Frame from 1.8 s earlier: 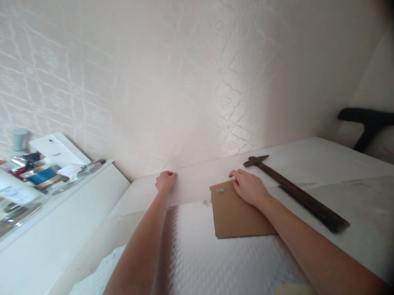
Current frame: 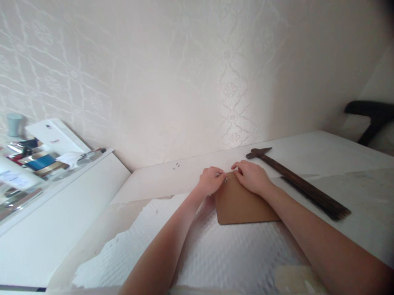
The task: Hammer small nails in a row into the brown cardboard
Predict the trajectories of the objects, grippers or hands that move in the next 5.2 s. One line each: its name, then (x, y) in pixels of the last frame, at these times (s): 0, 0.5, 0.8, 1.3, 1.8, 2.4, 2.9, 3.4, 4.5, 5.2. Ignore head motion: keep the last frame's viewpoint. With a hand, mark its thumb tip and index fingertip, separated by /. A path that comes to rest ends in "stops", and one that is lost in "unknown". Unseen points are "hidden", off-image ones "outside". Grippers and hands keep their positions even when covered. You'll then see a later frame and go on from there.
wooden-handled hammer: (289, 175) (289, 175) (289, 175) (291, 173) (277, 160) (268, 162) (269, 164) (268, 163) (266, 165) (270, 163)
left hand: (224, 175)/(227, 177) (225, 175)/(227, 181) (225, 176)/(226, 175) (226, 176)/(226, 173) stops
right hand: (237, 171)/(232, 170) (237, 170)/(232, 170) (240, 166)/(236, 165) (272, 162)/(274, 152) (258, 156)/(249, 147) (253, 165)/(240, 160) (255, 167)/(240, 164) (253, 166)/(239, 163) (253, 168)/(237, 165) (254, 166)/(239, 161)

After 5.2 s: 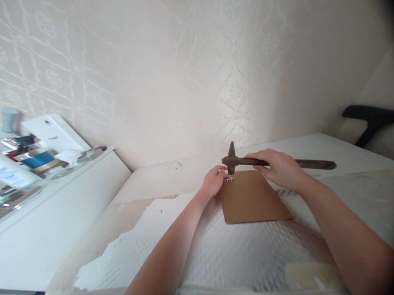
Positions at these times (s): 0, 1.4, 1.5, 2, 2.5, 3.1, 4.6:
wooden-handled hammer: (276, 163) (276, 162) (276, 162) (275, 164) (276, 163) (275, 165) (293, 170)
right hand: (259, 166)/(244, 161) (259, 165)/(244, 161) (259, 166)/(244, 162) (259, 167)/(244, 164) (259, 166)/(244, 162) (259, 168)/(244, 164) (269, 160)/(269, 147)

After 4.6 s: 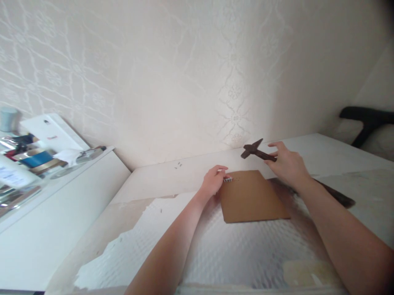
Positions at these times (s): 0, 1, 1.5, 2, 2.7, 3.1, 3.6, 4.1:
small metal nail: hidden hidden hidden (176, 168) (235, 164) (233, 175) stops
left hand: (223, 171)/(228, 170) (219, 170)/(225, 170) (201, 164)/(204, 162) (174, 168)/(175, 169) (233, 166)/(234, 165) (232, 176)/(235, 176) stops
right hand: (267, 160)/(268, 147) (243, 169)/(242, 170) (243, 170)/(241, 172) (243, 169)/(241, 171) (242, 169)/(240, 170) (243, 169)/(240, 171) (243, 169)/(240, 170) (275, 160)/(275, 154)

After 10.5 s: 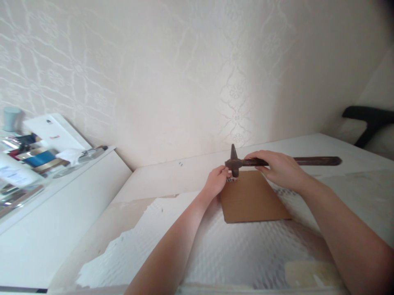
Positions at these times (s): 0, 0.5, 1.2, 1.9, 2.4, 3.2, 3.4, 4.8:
wooden-handled hammer: (280, 162) (279, 161) (280, 161) (280, 161) (279, 162) (278, 163) (277, 161) (299, 173)
right hand: (261, 166)/(245, 161) (261, 164)/(246, 159) (262, 165)/(247, 159) (262, 164)/(247, 159) (259, 166)/(245, 162) (260, 166)/(245, 161) (260, 164)/(245, 159) (271, 163)/(267, 147)

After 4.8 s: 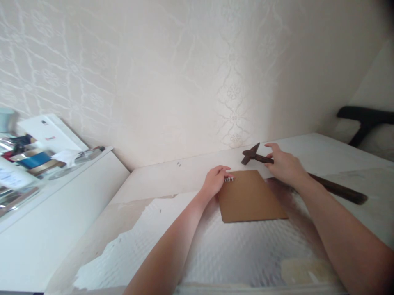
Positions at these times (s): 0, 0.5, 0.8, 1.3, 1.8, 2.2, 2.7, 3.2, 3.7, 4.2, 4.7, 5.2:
wooden-handled hammer: (295, 172) (298, 172) (299, 174) (299, 174) (299, 174) (299, 174) (299, 174) (299, 174) (299, 174) (298, 175) (301, 170) (277, 156)
small metal nail: hidden hidden hidden hidden (178, 164) (178, 164) (229, 161) (234, 172) (236, 175) (235, 176) stops
left hand: (225, 169)/(230, 170) (223, 170)/(229, 170) (220, 168)/(225, 168) (187, 158)/(189, 153) (176, 164)/(176, 163) (175, 162)/(176, 161) (226, 163)/(230, 163) (231, 173)/(236, 172) (232, 178)/(237, 177) (232, 178)/(236, 177) (231, 174)/(236, 179) (225, 163)/(234, 173)
right hand: (268, 162)/(264, 147) (277, 161)/(278, 151) (260, 157)/(258, 152) (241, 169)/(240, 172) (241, 168)/(239, 172) (241, 169)/(239, 171) (240, 168)/(238, 171) (241, 168)/(239, 170) (241, 169)/(239, 171) (265, 159)/(264, 154) (276, 159)/(271, 151) (256, 158)/(245, 153)

